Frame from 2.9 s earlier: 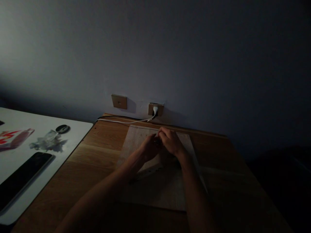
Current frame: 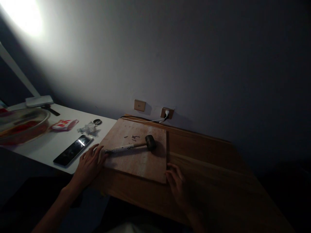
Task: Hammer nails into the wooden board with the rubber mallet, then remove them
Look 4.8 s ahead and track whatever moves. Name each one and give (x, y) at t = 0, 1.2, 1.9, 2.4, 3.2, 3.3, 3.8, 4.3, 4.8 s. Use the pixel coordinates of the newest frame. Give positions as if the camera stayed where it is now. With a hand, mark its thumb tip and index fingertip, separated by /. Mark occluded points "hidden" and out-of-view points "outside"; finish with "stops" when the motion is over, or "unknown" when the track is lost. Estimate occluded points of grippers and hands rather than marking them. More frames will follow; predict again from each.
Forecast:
rubber mallet: (135, 146) (135, 146) (135, 146) (135, 146) (166, 162) (166, 164) (182, 180) (187, 171) (184, 172)
square wooden board: (136, 148) (152, 158) (161, 163) stops
left hand: (105, 158)/(105, 149) (122, 169)/(123, 159) (139, 161)/(144, 159) (155, 154)/(160, 152) (141, 169)/(145, 166) (144, 174)/(148, 171) (152, 161)/(155, 161) (159, 152)/(160, 152) (158, 153)/(158, 153)
right hand: (169, 173)/(164, 172) (184, 178)/(184, 170) (180, 175)/(176, 165) (174, 171)/(168, 161) (167, 169)/(167, 162) (164, 165)/(162, 163) (179, 174)/(180, 167) (182, 163)/(185, 155) (178, 164)/(182, 156)

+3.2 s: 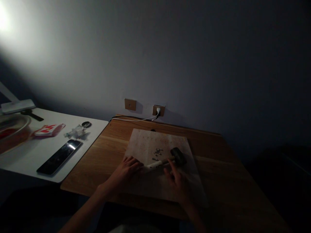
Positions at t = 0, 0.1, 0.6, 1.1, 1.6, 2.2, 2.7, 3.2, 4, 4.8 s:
rubber mallet: (164, 162) (164, 163) (181, 177) (185, 168) (181, 169) (181, 169) (189, 168) (191, 170) (190, 169) (194, 165)
left hand: (140, 171)/(143, 168) (143, 176)/(147, 172) (151, 162)/(153, 162) (157, 151)/(158, 152) (155, 153)/(156, 153) (153, 152)/(155, 153) (152, 152)/(156, 150) (154, 151)/(160, 149) (175, 142)/(179, 143) (176, 143)/(181, 139)
right hand: (166, 169)/(165, 162) (163, 165)/(160, 162) (178, 172)/(178, 165) (179, 161)/(182, 152) (176, 163)/(179, 154) (175, 163)/(177, 155) (182, 161)/(185, 157) (185, 163)/(185, 157) (186, 163)/(186, 157) (189, 155)/(189, 159)

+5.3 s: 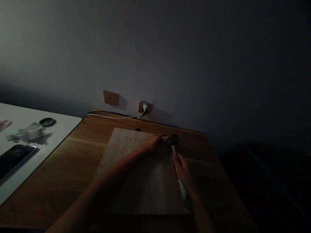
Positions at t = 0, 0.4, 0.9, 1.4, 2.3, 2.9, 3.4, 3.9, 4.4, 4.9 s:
rubber mallet: (177, 164) (178, 173) (178, 172) (179, 172) (178, 170) (176, 171) (176, 179) stops
left hand: (162, 144)/(166, 137) (148, 145)/(151, 144) (151, 145)/(156, 144) (157, 142)/(160, 142) (157, 142)/(160, 141) (154, 142)/(157, 139) (140, 150)/(142, 151) (152, 142)/(152, 145) (154, 141)/(155, 142) (152, 140)/(155, 141)
right hand: (172, 155)/(172, 157) (173, 163)/(173, 163) (173, 166)/(173, 162) (174, 165)/(173, 161) (173, 162)/(171, 161) (170, 163)/(170, 159) (171, 169)/(171, 166) (171, 168)/(169, 168) stops

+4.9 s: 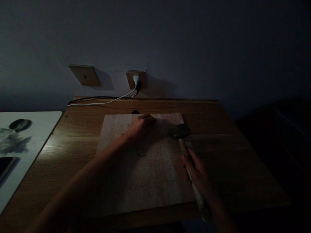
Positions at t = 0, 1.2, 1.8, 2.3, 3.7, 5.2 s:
rubber mallet: (188, 162) (179, 159) (178, 161) (177, 161) (170, 147) (173, 162)
left hand: (153, 122)/(156, 123) (139, 143)/(140, 140) (140, 129)/(143, 131) (143, 123)/(146, 126) (144, 125)/(148, 123) (135, 125)/(140, 125)
right hand: (181, 154)/(180, 151) (170, 151)/(170, 148) (170, 153)/(169, 151) (171, 153)/(169, 150) (162, 144)/(160, 138) (166, 156)/(164, 149)

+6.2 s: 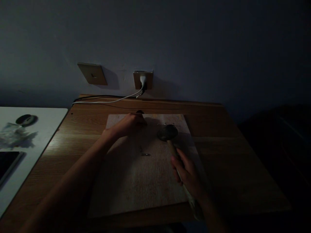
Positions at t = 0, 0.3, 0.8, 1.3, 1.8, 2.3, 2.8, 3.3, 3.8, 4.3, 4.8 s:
rubber mallet: (177, 163) (177, 163) (160, 143) (171, 161) (172, 160) (171, 160) (154, 144) (170, 164) stops
small metal nail: (141, 149) (141, 149) (141, 149) (140, 136) (139, 125) stops
left hand: (143, 125)/(147, 128) (143, 125)/(148, 122) (140, 125)/(146, 116) (140, 148)/(143, 151) (136, 126)/(140, 125) (137, 126)/(140, 126) (134, 127)/(138, 115) (141, 156)/(144, 151) (138, 142)/(139, 145) (127, 129)/(129, 131) (127, 125)/(131, 127)
right hand: (171, 155)/(168, 149) (170, 156)/(168, 149) (154, 141)/(151, 136) (163, 155)/(164, 145) (165, 154)/(163, 149) (165, 153)/(162, 148) (146, 141)/(145, 138) (162, 158)/(163, 149) (164, 160)/(164, 151) stops

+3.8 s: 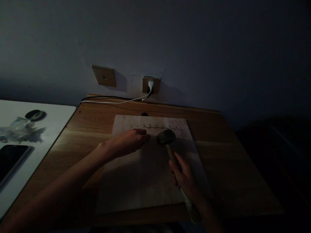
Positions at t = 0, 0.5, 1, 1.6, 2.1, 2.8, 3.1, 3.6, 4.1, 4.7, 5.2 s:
rubber mallet: (175, 166) (175, 166) (175, 165) (175, 166) (163, 149) (156, 146) (177, 158) (182, 165) (180, 167) (165, 161) (151, 146)
left hand: (144, 142)/(145, 145) (134, 129)/(136, 132) (134, 126)/(137, 127) (137, 126)/(140, 128) (136, 126)/(140, 123) (134, 128)/(139, 118) (151, 140)/(154, 138) (154, 142)/(158, 140) (135, 127)/(139, 127) (126, 127)/(131, 127) (128, 128)/(132, 120)
right hand: (169, 160)/(167, 153) (169, 160)/(167, 153) (170, 160)/(167, 153) (170, 160)/(167, 153) (156, 145)/(153, 142) (150, 143)/(148, 139) (170, 152)/(167, 146) (173, 157)/(172, 149) (173, 159)/(171, 151) (158, 155)/(156, 149) (143, 142)/(143, 144)

